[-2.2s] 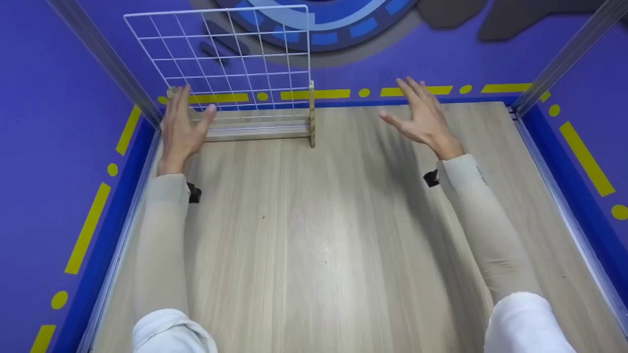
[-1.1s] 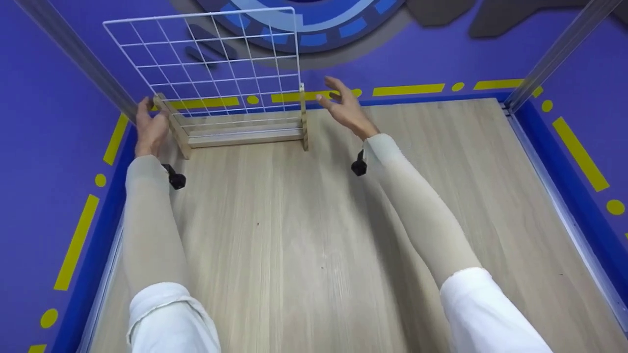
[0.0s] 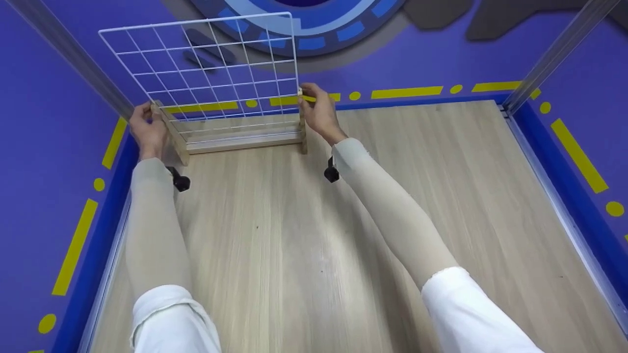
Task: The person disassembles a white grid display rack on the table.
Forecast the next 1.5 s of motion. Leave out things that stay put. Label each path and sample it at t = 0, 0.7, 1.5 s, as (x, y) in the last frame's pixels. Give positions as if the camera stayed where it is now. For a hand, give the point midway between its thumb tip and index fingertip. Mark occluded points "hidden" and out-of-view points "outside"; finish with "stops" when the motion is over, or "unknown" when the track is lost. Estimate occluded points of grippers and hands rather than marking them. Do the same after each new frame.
white wire grid panel: (233, 84) (230, 89) (224, 101)
wooden rack stand: (242, 140) (241, 145) (238, 156)
left hand: (159, 112) (156, 120) (151, 136)

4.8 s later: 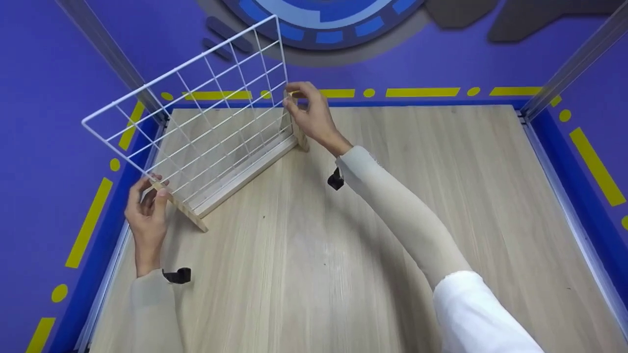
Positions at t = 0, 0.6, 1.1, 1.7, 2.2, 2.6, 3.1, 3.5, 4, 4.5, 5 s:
white wire grid panel: (227, 118) (227, 118) (227, 118) (227, 118) (228, 118) (228, 116) (227, 117) (225, 111) (221, 104) (217, 99) (215, 97)
right hand: (288, 100) (264, 115) (254, 117) (236, 127) (228, 130) (226, 130) (227, 131) (225, 124) (220, 117) (217, 113) (215, 109)

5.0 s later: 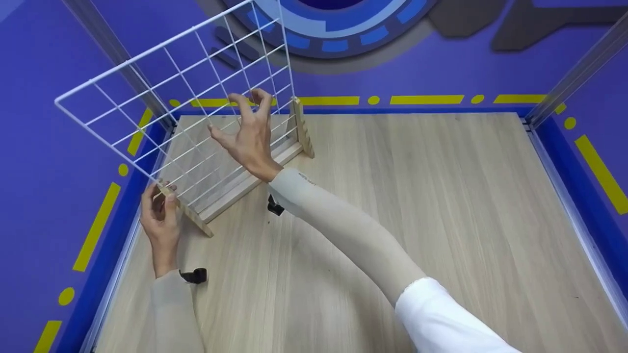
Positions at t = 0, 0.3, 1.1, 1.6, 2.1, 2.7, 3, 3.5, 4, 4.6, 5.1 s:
white wire grid panel: (222, 104) (223, 103) (220, 101) (217, 96) (213, 85) (205, 72) (200, 64) (211, 55) (229, 56) (256, 63) (273, 68)
right hand: (222, 116) (223, 116) (221, 113) (218, 109) (215, 100) (208, 85) (204, 79) (216, 70) (234, 70) (259, 77) (276, 82)

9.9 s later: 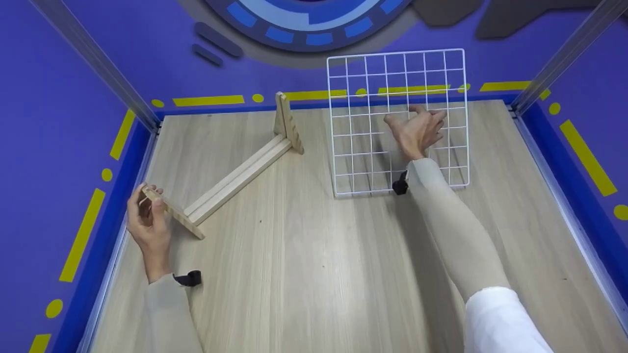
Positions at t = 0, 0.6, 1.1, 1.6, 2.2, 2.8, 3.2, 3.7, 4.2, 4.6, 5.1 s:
white wire grid panel: (398, 119) (396, 126) (395, 133) (396, 136) (398, 140) (400, 145) (399, 146) (398, 149) stops
right hand: (401, 116) (399, 124) (397, 130) (395, 133) (396, 137) (397, 140) (397, 142) (395, 146) stops

